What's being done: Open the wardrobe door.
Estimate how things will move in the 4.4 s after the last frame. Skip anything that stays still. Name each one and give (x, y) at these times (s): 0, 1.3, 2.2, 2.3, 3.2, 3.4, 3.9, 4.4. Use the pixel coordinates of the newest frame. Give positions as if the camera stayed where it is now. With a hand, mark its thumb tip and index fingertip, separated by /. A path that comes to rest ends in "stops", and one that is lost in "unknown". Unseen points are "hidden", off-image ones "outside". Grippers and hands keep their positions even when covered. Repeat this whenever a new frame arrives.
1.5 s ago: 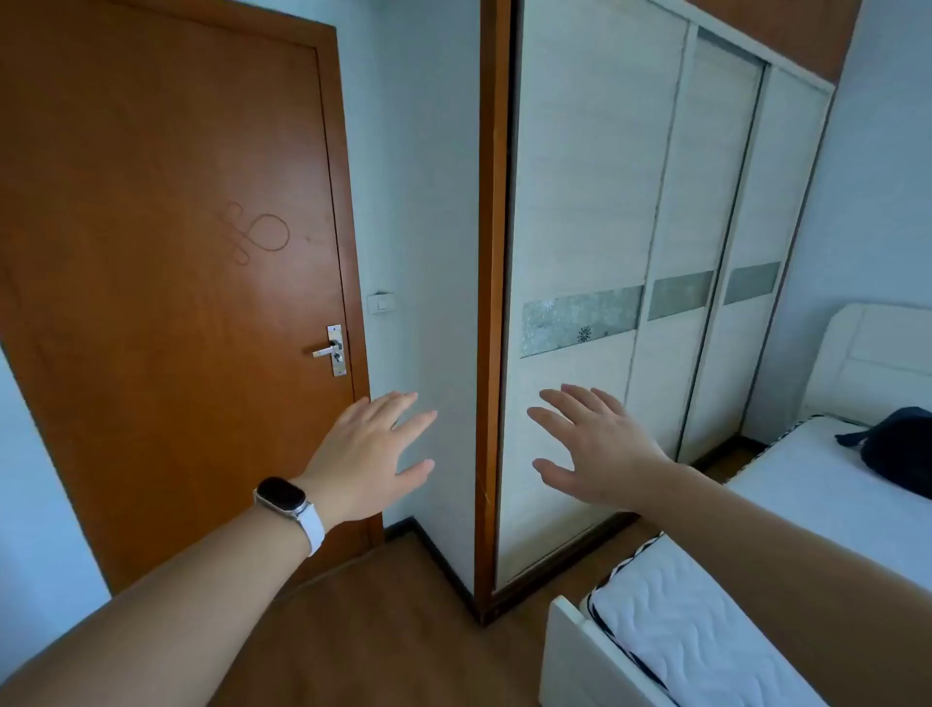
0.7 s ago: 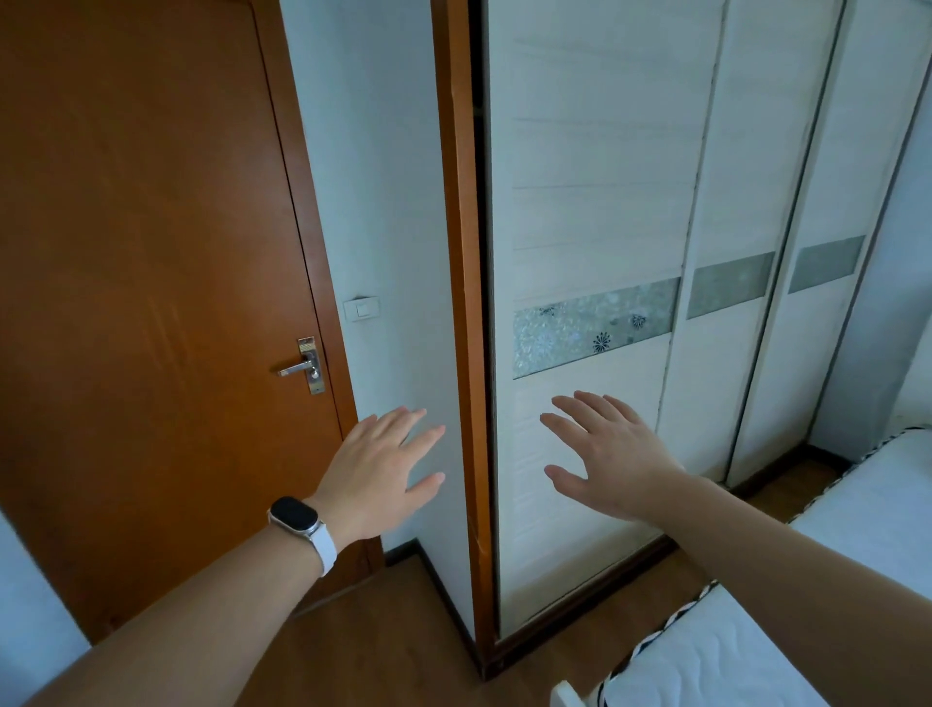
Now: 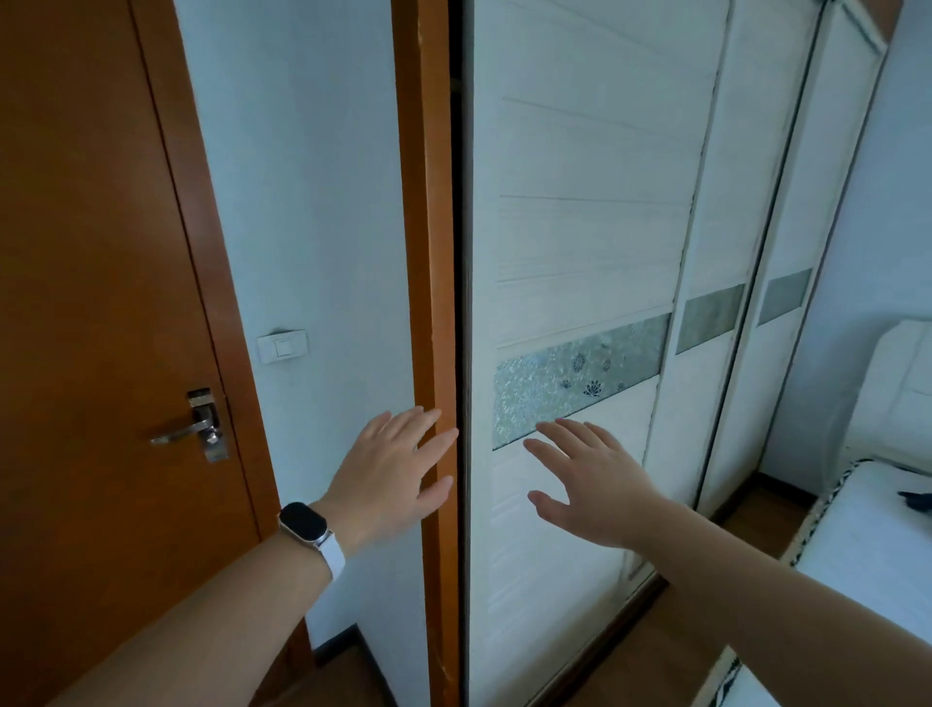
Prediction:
white sliding wardrobe door: (575, 328) (564, 313) (592, 316) (595, 318) (645, 293) (660, 287) (675, 275) (684, 273)
left hand: (450, 476)/(449, 436) (519, 339)/(502, 292) (535, 321)/(516, 278) (542, 319)/(522, 277) (614, 297)/(606, 256) (627, 294)/(622, 254) (649, 288)/(645, 253) (664, 285)/(662, 250)
right hand: (532, 497)/(532, 448) (470, 384)/(480, 345) (513, 384)/(531, 340) (518, 381)/(536, 340) (587, 356)/(601, 325) (603, 349)/(618, 317) (626, 339)/(639, 309) (640, 333)/(653, 306)

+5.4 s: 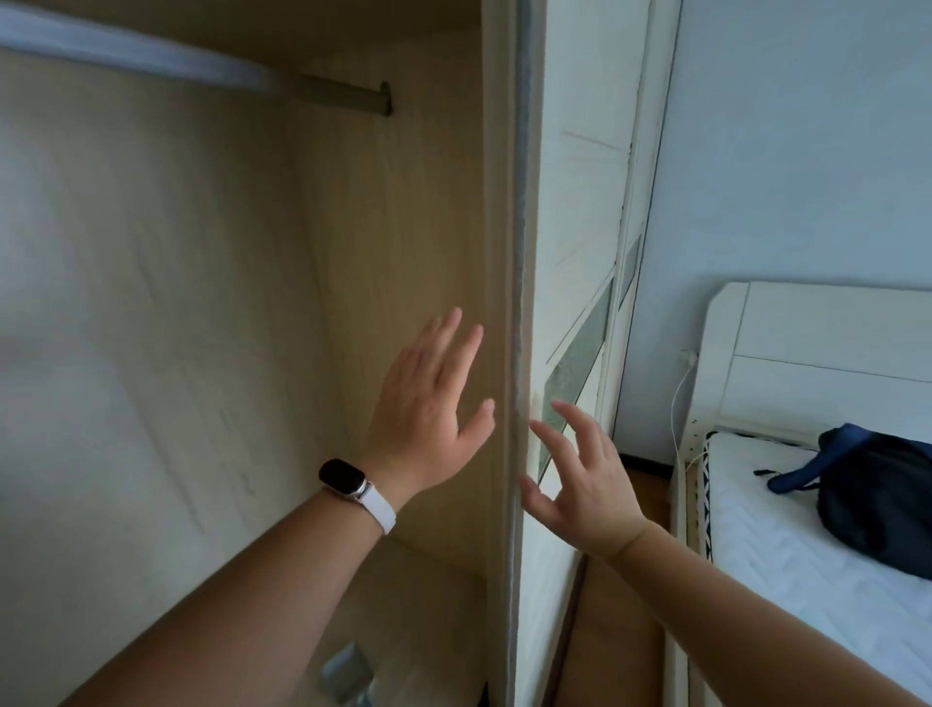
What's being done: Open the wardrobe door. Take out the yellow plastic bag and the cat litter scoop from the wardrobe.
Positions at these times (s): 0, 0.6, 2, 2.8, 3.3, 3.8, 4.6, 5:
grey-blue cat litter scoop: (349, 676) (349, 676) (349, 676) (341, 699) (331, 698) (290, 695) outside outside
left hand: (487, 396)/(472, 327) (291, 642)/(278, 579) outside outside outside outside outside outside
right hand: (518, 473)/(533, 420) (384, 633)/(378, 561) outside outside outside outside outside outside

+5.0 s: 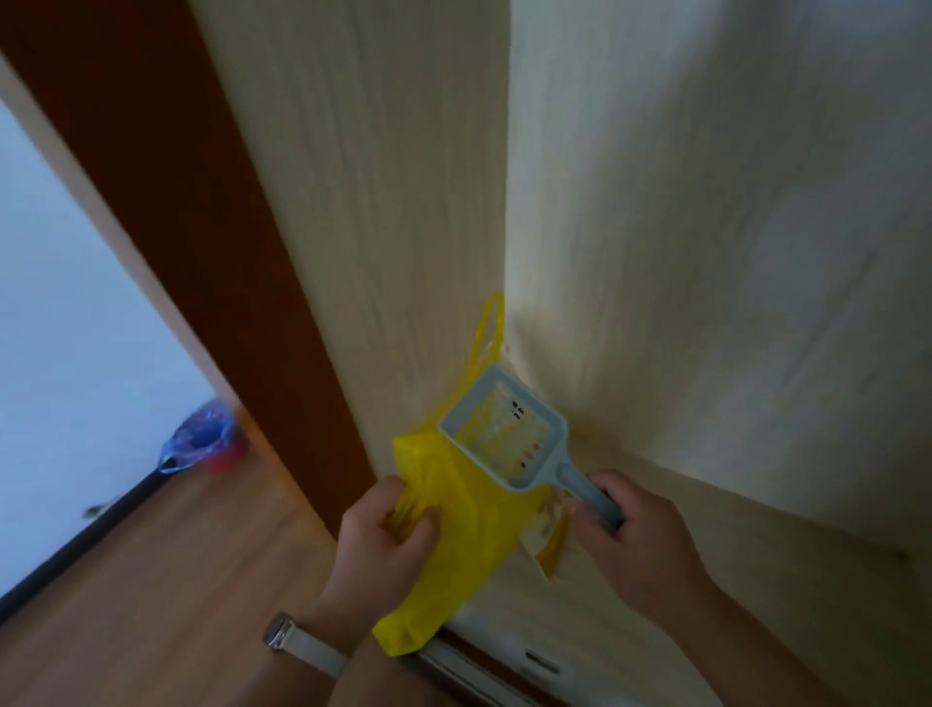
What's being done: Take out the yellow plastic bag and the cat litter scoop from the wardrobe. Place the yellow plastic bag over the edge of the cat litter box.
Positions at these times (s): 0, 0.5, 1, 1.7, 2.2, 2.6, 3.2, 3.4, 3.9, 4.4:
yellow plastic bag: (459, 518) (170, 678) (30, 657) outside outside outside outside outside hidden hidden
grey-blue cat litter scoop: (518, 440) (213, 560) (19, 581) outside outside outside outside outside hidden hidden
left hand: (435, 508)/(412, 522) (141, 670)/(145, 651) (27, 636)/(18, 639) outside outside outside outside outside unknown
right hand: (567, 506)/(580, 515) (303, 597)/(335, 587) (126, 594)/(178, 583) (28, 431)/(58, 436) outside outside outside outside unknown

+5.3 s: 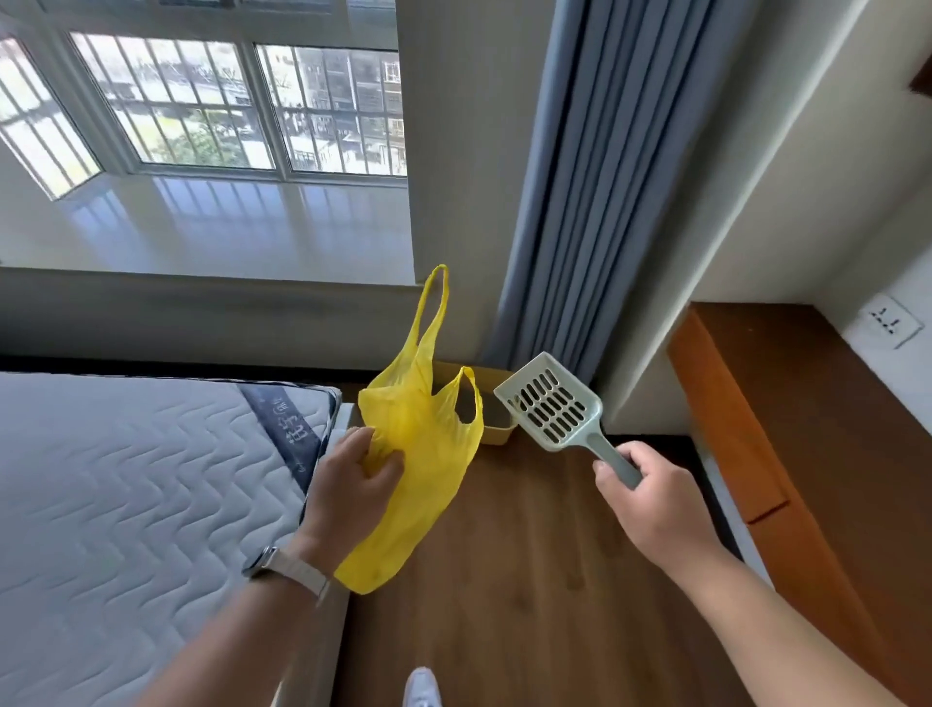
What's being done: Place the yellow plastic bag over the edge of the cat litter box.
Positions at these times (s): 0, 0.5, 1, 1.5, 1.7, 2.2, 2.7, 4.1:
yellow plastic bag: (418, 452) (444, 348) (473, 296) (449, 316) (444, 346) (439, 391) stops
grey-blue cat litter scoop: (559, 411) (538, 328) (530, 287) (500, 303) (485, 335) (470, 387) (460, 400) (460, 413)
left hand: (394, 456)/(370, 471) (425, 353)/(411, 355) (461, 297)/(452, 300) (439, 317)/(437, 317) (438, 345)/(435, 346) (435, 390)/(433, 390) (421, 393)/(416, 397) (428, 394)/(425, 397)
right hand: (598, 465)/(611, 484) (563, 367)/(572, 381) (554, 311)/(563, 317) (521, 319)/(527, 325) (505, 349)/(511, 354) (483, 398)/(489, 402) (470, 412)/(476, 416) (463, 411)/(466, 409)

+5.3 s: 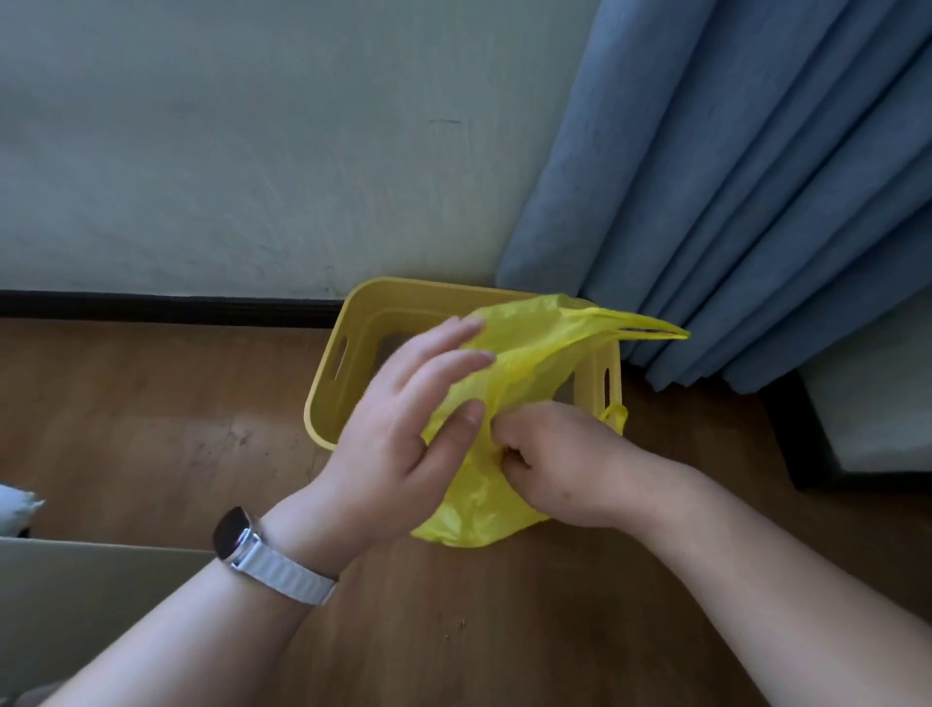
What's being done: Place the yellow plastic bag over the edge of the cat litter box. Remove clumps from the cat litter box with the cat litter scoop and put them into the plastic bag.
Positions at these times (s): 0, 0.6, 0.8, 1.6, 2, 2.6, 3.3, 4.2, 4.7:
yellow plastic bag: (502, 408) (477, 524) (471, 501) (451, 523) (452, 519) (446, 531) (433, 522) (430, 513) (421, 512)
left hand: (477, 399)/(491, 361) (460, 420)/(426, 463) (461, 441)/(405, 479) (415, 573)/(419, 459) (391, 572)/(397, 448) (355, 565)/(395, 464) (361, 528)/(373, 479) (313, 479)/(338, 453) (341, 480)/(343, 447)
right hand: (499, 450)/(514, 469) (526, 437)/(521, 450) (543, 433)/(534, 448) (504, 548)/(497, 543) (535, 580)/(498, 472) (520, 545)/(536, 490) (515, 579)/(472, 480) (516, 563)/(492, 463) (482, 524)/(497, 458)

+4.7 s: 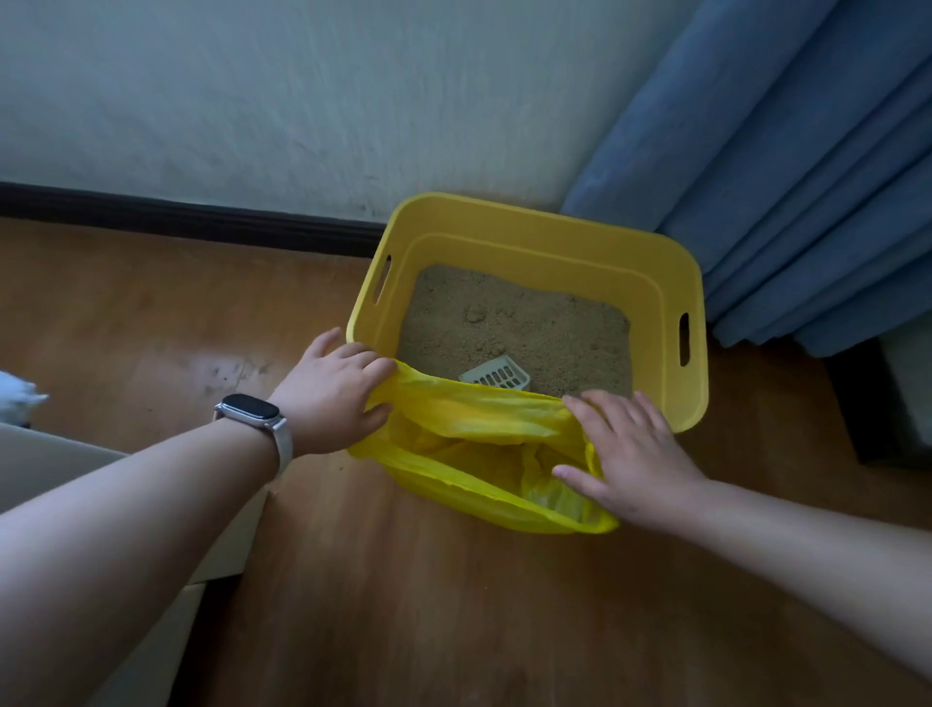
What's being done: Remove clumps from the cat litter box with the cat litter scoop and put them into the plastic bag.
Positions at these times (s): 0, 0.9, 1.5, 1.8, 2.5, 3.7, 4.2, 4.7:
yellow plastic bag: (481, 449) (490, 456) (503, 455) (506, 458) (523, 464) (505, 499) (497, 496) (509, 459)
grey-blue cat litter scoop: (495, 375) (494, 381) (526, 370) (573, 377) (507, 377) (469, 349) (510, 345) (534, 342)
left hand: (389, 409)/(390, 373) (389, 382)/(386, 385) (393, 376)/(390, 379) (395, 379)/(393, 378) (405, 393)/(396, 391) (408, 395)/(397, 395) (423, 380)/(404, 399) (407, 366)/(399, 372)
right hand: (558, 464)/(567, 397) (506, 409)/(522, 401) (556, 374)/(572, 377) (608, 378)/(611, 378) (533, 380)/(548, 386) (508, 365)/(516, 373) (548, 363)/(556, 376) (574, 363)/(584, 375)

